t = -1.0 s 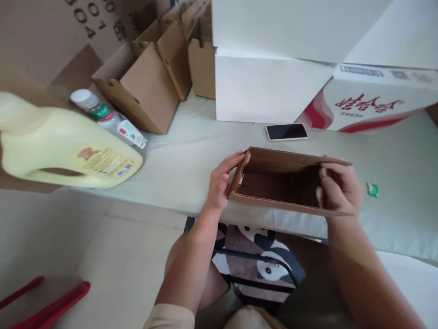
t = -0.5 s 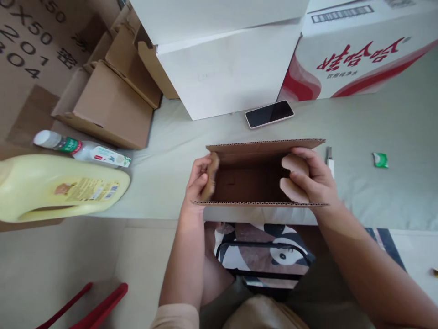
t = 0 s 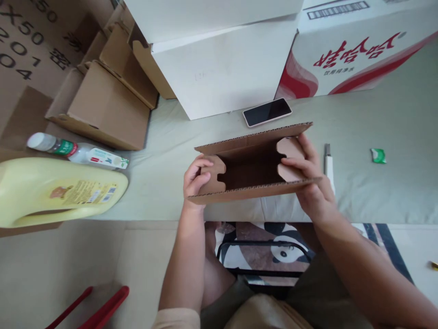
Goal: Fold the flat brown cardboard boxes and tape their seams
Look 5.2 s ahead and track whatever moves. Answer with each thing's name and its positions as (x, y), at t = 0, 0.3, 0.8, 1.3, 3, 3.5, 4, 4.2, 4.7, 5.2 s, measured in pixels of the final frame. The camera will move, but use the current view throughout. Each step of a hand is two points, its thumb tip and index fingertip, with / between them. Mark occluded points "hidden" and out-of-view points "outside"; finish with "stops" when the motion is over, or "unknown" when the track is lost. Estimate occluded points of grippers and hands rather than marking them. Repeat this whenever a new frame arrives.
brown cardboard box: (252, 166) (253, 167) (254, 173) (261, 171) (252, 130) (252, 132) (252, 130) (253, 131) (237, 135) (240, 135)
left hand: (210, 173)/(209, 168) (210, 171)/(195, 155) (215, 175)/(212, 175) (248, 201)/(249, 165) (208, 156)/(210, 160) (206, 157)/(210, 160) (207, 157)/(213, 159) (210, 157)/(215, 157) (207, 160)/(202, 154) (197, 158)/(205, 155)
right hand: (298, 177)/(277, 157) (297, 165)/(309, 132) (294, 166)/(283, 153) (295, 167)/(289, 148) unknown

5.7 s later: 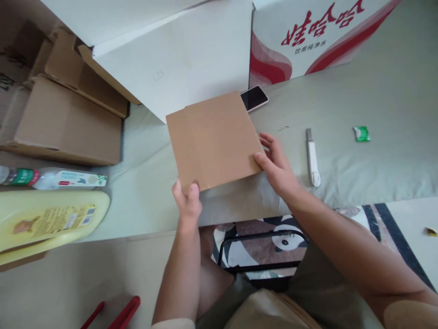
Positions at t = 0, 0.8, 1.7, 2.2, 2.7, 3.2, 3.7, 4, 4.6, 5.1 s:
brown cardboard box: (215, 142) (218, 174) (210, 168) (209, 168) (211, 160) (222, 146) (213, 157) (216, 156) stops
white utility knife: (313, 159) (313, 159) (313, 159) (313, 159) (313, 159) (313, 159) (313, 159) (314, 158) (305, 217) (277, 224)
left hand: (194, 185)/(198, 174) (192, 176)/(190, 174) (167, 165)/(172, 168) (164, 167)/(175, 173) (176, 168)/(184, 163) (212, 170)/(219, 167) (194, 186)/(208, 164) (198, 184)/(213, 164) (210, 187)/(221, 163) (209, 187)/(222, 164)
right hand: (257, 152)/(257, 135) (258, 153)/(249, 147) (248, 164)/(243, 150) (249, 171)/(242, 154) (243, 173)/(239, 154) (242, 186)/(224, 177) (267, 160)/(258, 154) (308, 164)/(311, 146) (276, 210)/(269, 199) (256, 211)/(245, 208)

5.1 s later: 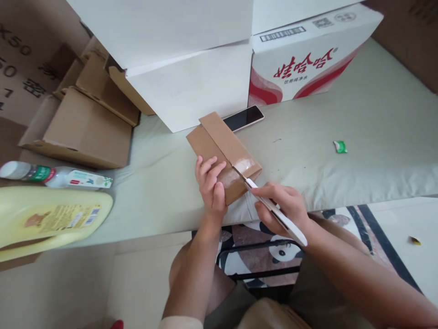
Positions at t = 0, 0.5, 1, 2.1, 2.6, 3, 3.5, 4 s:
brown cardboard box: (224, 157) (224, 156) (229, 158) (211, 154) (210, 156) (222, 159) (221, 157) (229, 159)
white utility knife: (274, 209) (265, 209) (312, 227) hidden hidden hidden hidden hidden
left hand: (217, 183)/(228, 164) (217, 181)/(229, 166) (221, 182)/(229, 167) (174, 173)/(184, 170) (177, 171)/(177, 172) (184, 172)/(185, 174) (186, 171)/(183, 178) (192, 175)/(190, 171)
right hand: (257, 201)/(247, 198) (251, 194)/(239, 189) (283, 211)/(270, 210) (248, 178)/(246, 155) (249, 174)/(249, 160) (250, 183)/(245, 181) (253, 176)/(252, 172) (272, 155)/(267, 167)

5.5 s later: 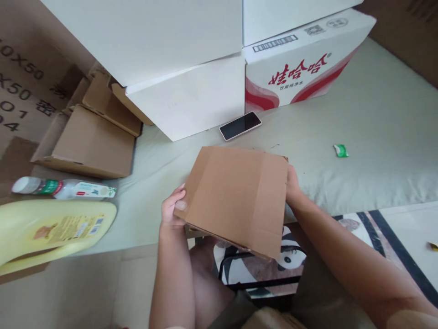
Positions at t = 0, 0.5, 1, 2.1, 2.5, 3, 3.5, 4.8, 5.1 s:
right hand: (262, 173)/(267, 174) (263, 171)/(269, 175) (262, 171)/(265, 173) (263, 170)/(263, 172) (262, 172)/(263, 172) (263, 172)/(263, 171) (263, 171)/(263, 171) (264, 171)/(261, 168) (263, 171)/(260, 167)

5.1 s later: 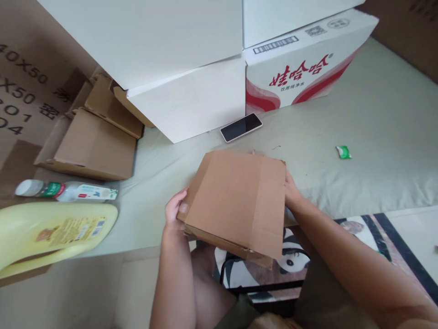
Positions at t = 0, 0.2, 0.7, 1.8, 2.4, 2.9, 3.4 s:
brown cardboard box: (235, 206) (235, 206) (235, 206) (236, 205) (216, 172) (219, 170) (219, 170)
right hand: (264, 174)/(261, 169) (264, 173)/(261, 169) (265, 174)/(262, 170) (263, 173)/(264, 173) (255, 187)/(247, 176) (252, 184)/(253, 185) (255, 180)/(258, 182)

